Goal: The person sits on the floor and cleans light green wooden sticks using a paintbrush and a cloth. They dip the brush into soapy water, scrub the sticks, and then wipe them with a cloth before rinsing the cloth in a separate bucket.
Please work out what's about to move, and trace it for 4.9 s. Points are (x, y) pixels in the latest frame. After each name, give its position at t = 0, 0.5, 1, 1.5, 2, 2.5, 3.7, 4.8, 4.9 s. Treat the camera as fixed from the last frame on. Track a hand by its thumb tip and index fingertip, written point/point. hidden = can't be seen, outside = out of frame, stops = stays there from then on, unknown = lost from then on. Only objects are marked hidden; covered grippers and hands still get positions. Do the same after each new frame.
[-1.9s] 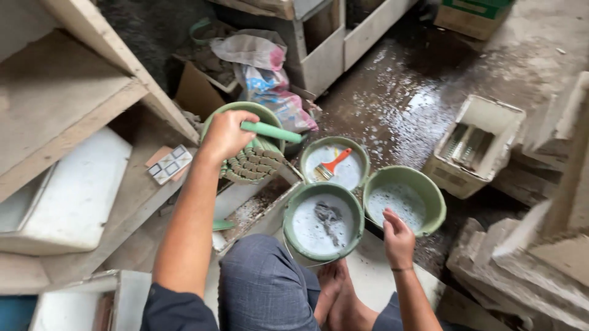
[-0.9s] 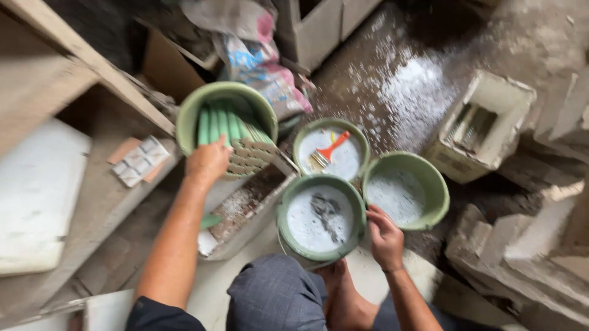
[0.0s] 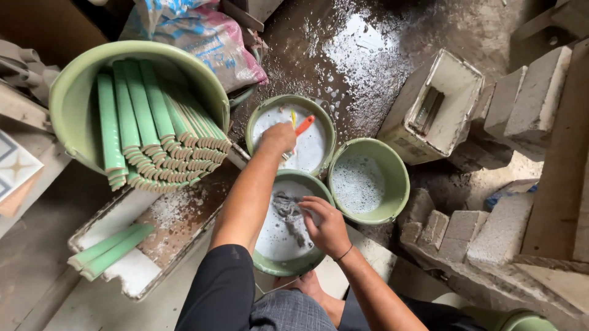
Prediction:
light green stick: hidden hidden hidden hidden hidden hidden (274, 160) (298, 128) (296, 131)
orange-handled paintbrush: (299, 131) (299, 131) (303, 138) (315, 136) (330, 138) (320, 135) (315, 131) (329, 123) (327, 125)
left hand: (293, 141)/(292, 137) (289, 120)/(293, 113) (280, 100)/(285, 93) (280, 124)/(282, 119) (283, 149)/(288, 145) (283, 149)/(290, 149) (284, 151)/(290, 153) (283, 103)/(299, 98) (280, 99)/(296, 93)
right hand: (305, 212)/(298, 205) (308, 143)/(315, 134) (297, 131)/(300, 125) (306, 139)/(312, 131) (321, 139)/(325, 131) (311, 131)/(314, 133) (311, 127)/(313, 130) (337, 115)/(330, 119) (333, 118)/(328, 123)

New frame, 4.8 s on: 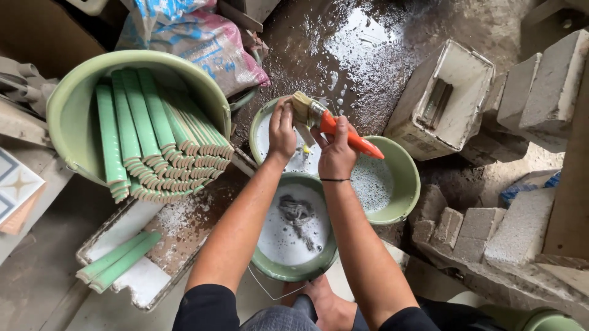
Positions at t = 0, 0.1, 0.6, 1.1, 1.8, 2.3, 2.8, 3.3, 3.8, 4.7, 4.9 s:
light green stick: (303, 131) (301, 135) (297, 146) (300, 142) (287, 128) (286, 130) (286, 130) (286, 132) (298, 139) stops
orange-handled paintbrush: (335, 127) (333, 130) (323, 129) (326, 133) (333, 150) (336, 152) (336, 155) (332, 154) (334, 153) (337, 153) (333, 146)
left hand: (286, 106)/(302, 101) (283, 103)/(299, 95) (284, 108)/(298, 104) (286, 113)/(308, 109) (248, 108)/(272, 105) (246, 112)/(268, 110) (247, 113)/(269, 111) (252, 112)/(274, 113) (269, 116)/(289, 119) stops
right hand: (342, 116)/(336, 120) (338, 120)/(334, 125) (315, 115)/(316, 120) (322, 121)/(320, 123) (330, 141)/(332, 144) (332, 143)/(331, 145) (331, 144)/(332, 145) (326, 146)/(324, 147) (325, 141)/(324, 144) (332, 143)/(330, 145) (328, 135)/(327, 139)

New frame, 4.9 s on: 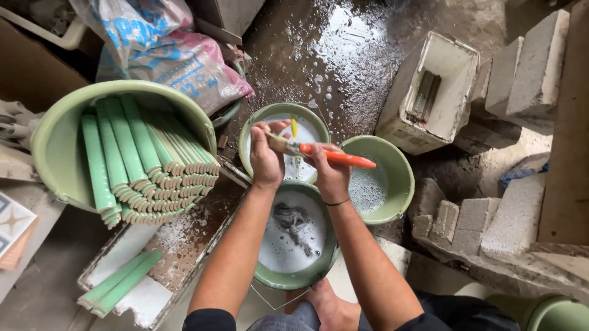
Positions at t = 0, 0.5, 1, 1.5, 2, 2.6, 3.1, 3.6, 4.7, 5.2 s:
light green stick: (282, 147) (273, 142) (269, 141) (273, 146) (289, 155) (275, 147) (279, 150) (278, 155) (279, 141) (271, 135)
orange-handled paintbrush: (319, 153) (329, 157) (335, 161) (330, 161) (325, 156) (331, 161) (325, 164) (328, 164) (355, 169) (363, 168)
left hand: (250, 128)/(268, 130) (236, 127)/(255, 130) (226, 128)/(247, 127) (253, 125)/(262, 124) (267, 135)/(282, 142) (239, 129)/(264, 120) (241, 132)/(277, 123) (229, 128)/(262, 132) (281, 127)/(284, 129) (283, 127)/(270, 125)
right hand: (313, 143)/(313, 146) (321, 146)/(323, 149) (330, 149)/(330, 153) (325, 148)/(327, 152) (316, 141)/(318, 144) (324, 148)/(324, 150) (316, 152)/(318, 155) (320, 152)/(319, 155) (346, 154)/(347, 156) (361, 157)/(357, 160)

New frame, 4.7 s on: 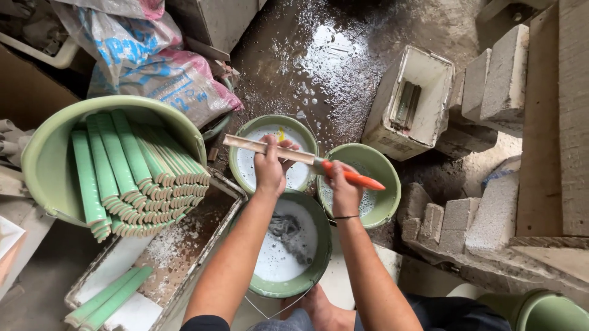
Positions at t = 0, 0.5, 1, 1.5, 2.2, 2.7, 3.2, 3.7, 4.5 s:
light green stick: (269, 150) (261, 145) (261, 145) (261, 141) (258, 134) (256, 151) (250, 225) (284, 233) (286, 235)
orange-handled paintbrush: (341, 173) (348, 172) (335, 167) (348, 165) (319, 168) (278, 156) stops
gray cloth: (286, 230) (286, 230) (286, 230) (286, 230) (286, 230) (286, 230) (285, 230) (289, 216) (294, 217)
left hand: (270, 136)/(273, 139) (272, 137)/(260, 135) (275, 137)/(265, 137) (279, 137)/(267, 136) (258, 129)/(273, 128) (264, 150)/(266, 140) (244, 221)/(250, 211) (286, 239)/(286, 223) (281, 245)/(281, 228)
right hand: (333, 160)/(335, 162) (348, 163)/(345, 166) (337, 157)/(335, 162) (350, 156)/(345, 162) (314, 156)/(314, 159) (295, 163)/(299, 156) (289, 234)/(290, 224) (294, 216)/(296, 213) (292, 214)/(296, 214)

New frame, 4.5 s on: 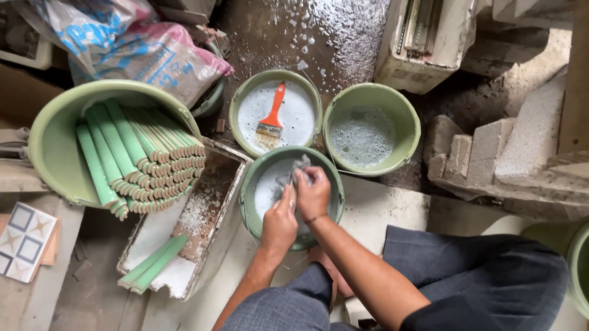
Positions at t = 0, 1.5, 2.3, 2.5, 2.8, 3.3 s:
light green stick: (293, 193) (292, 186) (291, 185) (292, 181) (292, 185) (297, 176)
gray cloth: (296, 174) (290, 166) (288, 169) (288, 170) (287, 162) (294, 180)
left hand: (289, 203)/(287, 186) (287, 212)/(286, 202) (286, 211)/(284, 202) (288, 207)/(285, 198) (288, 211)/(287, 202) (286, 158)/(282, 167)
right hand: (297, 171)/(303, 171) (299, 155)/(307, 151) (296, 156)/(303, 152) (296, 161)/(304, 157) (294, 148)/(301, 143) (298, 171)/(302, 161)

